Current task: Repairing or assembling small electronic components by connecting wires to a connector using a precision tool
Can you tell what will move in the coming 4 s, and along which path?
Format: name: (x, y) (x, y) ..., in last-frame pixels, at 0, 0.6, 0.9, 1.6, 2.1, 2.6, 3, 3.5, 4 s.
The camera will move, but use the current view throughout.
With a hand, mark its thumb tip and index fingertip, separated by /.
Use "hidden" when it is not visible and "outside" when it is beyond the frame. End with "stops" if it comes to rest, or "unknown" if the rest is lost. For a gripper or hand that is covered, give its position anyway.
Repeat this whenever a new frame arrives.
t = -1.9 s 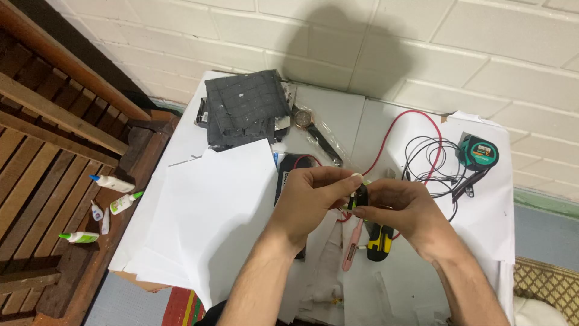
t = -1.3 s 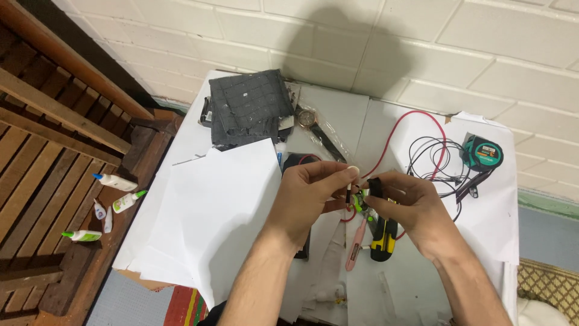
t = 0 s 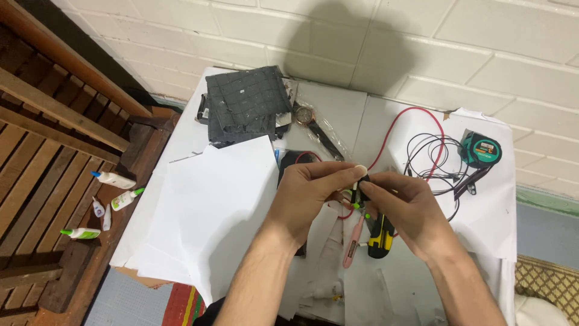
small white connector with short cable: (359, 172) (355, 175) (356, 174) (362, 174) (363, 173) (340, 163) (357, 171) stops
strip of black tape: (364, 187) (361, 186) (362, 185) (372, 188) (375, 176) (372, 173) stops
left hand: (367, 173)/(361, 166) (355, 175)/(353, 172) (356, 174)/(355, 172) (362, 173)/(365, 176) (359, 172)/(366, 172) (337, 162)/(344, 165) (354, 170)/(359, 167) (360, 170)/(356, 165) (361, 170)/(354, 164)
right hand: (366, 194)/(357, 190) (365, 196)/(358, 195) (369, 195)/(359, 192) (376, 178)/(363, 187) (370, 180)/(367, 175) (376, 181)/(372, 177) (371, 181)/(362, 176) (370, 178)/(360, 169) (367, 179)/(361, 168)

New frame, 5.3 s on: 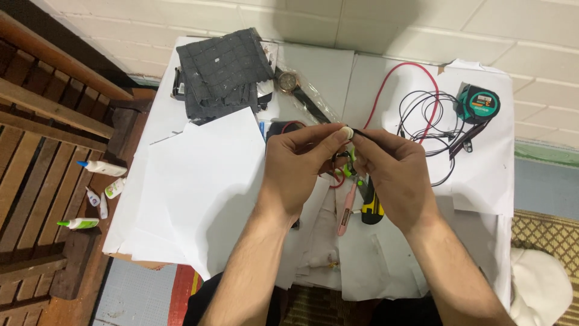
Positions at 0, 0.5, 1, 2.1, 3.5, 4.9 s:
small white connector with short cable: (347, 133) (347, 133) (345, 131) (361, 133) (355, 136) (354, 140)
left hand: (348, 133)/(343, 127) (349, 133)/(346, 127) (347, 135)/(342, 127) (364, 142)/(354, 123) (363, 146)/(353, 128) (352, 143)/(353, 139)
right hand: (354, 139)/(348, 133) (353, 142)/(349, 134) (356, 140)/(348, 129) (375, 141)/(362, 119) (359, 148)/(360, 132) (364, 148)/(363, 137)

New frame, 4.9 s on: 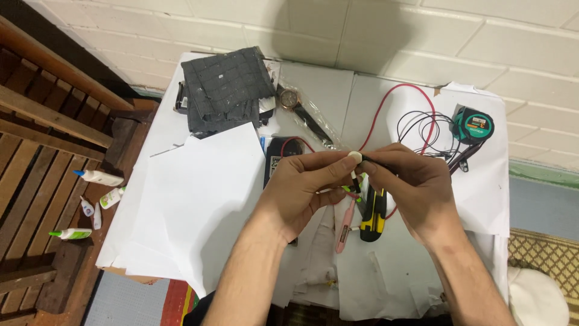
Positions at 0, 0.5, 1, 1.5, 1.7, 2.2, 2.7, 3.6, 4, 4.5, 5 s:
left hand: (354, 162)/(353, 157) (355, 163)/(351, 161) (363, 161)/(362, 164) (365, 165)/(365, 166) (364, 165)/(361, 164) (363, 159)/(358, 157) stops
right hand: (365, 166)/(363, 155) (365, 173)/(355, 160) (375, 162)/(361, 164) (373, 157)/(361, 158) (374, 156)/(363, 160) (372, 157)/(360, 163) (375, 155)/(363, 159) (376, 157)/(363, 154) (379, 159)/(367, 155) stops

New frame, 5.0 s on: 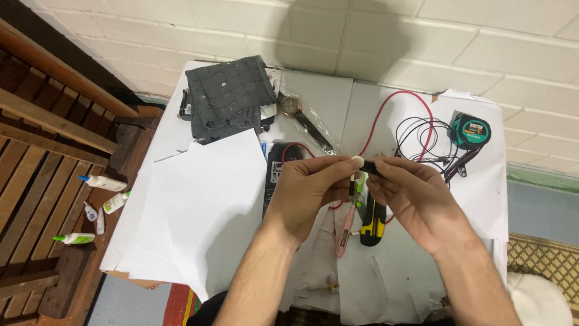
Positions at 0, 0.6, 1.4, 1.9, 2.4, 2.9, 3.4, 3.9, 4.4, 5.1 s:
strip of black tape: (371, 168) (367, 177) (366, 182) (368, 180) (365, 178) (365, 178) (363, 178) (362, 170) (365, 168) (367, 165)
left hand: (361, 164)/(357, 161) (357, 171)/(359, 177) (362, 176)/(359, 173) (360, 176)/(358, 172) (353, 171)/(350, 167) (357, 172)/(353, 166) (357, 171)/(353, 168) (358, 175)/(355, 168) (363, 179)/(358, 168) (363, 176)/(361, 165)
right hand: (378, 164)/(366, 163) (372, 176)/(371, 172) (371, 177)/(369, 173) (373, 173)/(365, 172) (371, 168)/(365, 165) (363, 174)/(360, 171) (362, 175)/(355, 174) (362, 179)/(355, 175) (366, 176)/(356, 171) (372, 178)/(361, 172)

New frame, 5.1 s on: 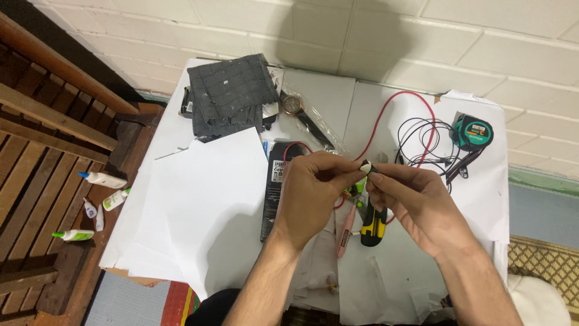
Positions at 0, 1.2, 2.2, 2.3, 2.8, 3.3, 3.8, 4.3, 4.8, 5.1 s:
small white connector with short cable: (365, 168) (369, 171) (369, 172) (368, 173) (366, 171) (371, 171) (377, 171) (385, 168) (374, 170) (366, 158)
strip of black tape: (370, 166) (367, 164) (378, 175) (377, 175) (374, 173) (382, 176) (372, 175) (380, 167) (371, 164) (376, 167)
left hand: (367, 176)/(364, 165) (364, 173)/(362, 153) (364, 180)/(373, 168) (371, 182)/(372, 168) (371, 181)/(364, 172) (373, 184)/(376, 191) (364, 174)/(375, 193) (372, 175)/(374, 169) (373, 182)/(379, 187) (366, 169)/(375, 177)
right hand: (375, 179)/(363, 172) (378, 180)/(369, 171) (380, 182)/(377, 174) (380, 182)/(377, 177) (377, 174)/(375, 175) (396, 160)/(382, 176) (384, 182)/(377, 171) (388, 171)/(381, 170) (386, 173)/(378, 174) (385, 172)/(376, 176)

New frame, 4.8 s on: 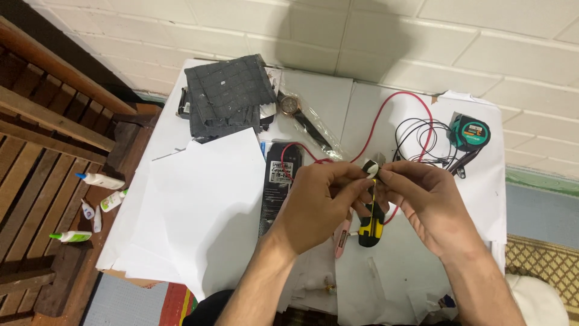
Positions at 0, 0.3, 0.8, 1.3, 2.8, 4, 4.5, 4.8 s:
small white connector with short cable: (372, 170) (363, 158) (367, 162) (367, 157) (368, 162) (363, 159) (363, 160) (367, 162)
left hand: (370, 182)/(376, 188) (363, 170)/(372, 178) (367, 175)/(365, 179) (361, 169)/(369, 155) (362, 168)/(369, 166) (361, 164)/(366, 165) (363, 162)/(368, 169) (363, 166)/(367, 163)

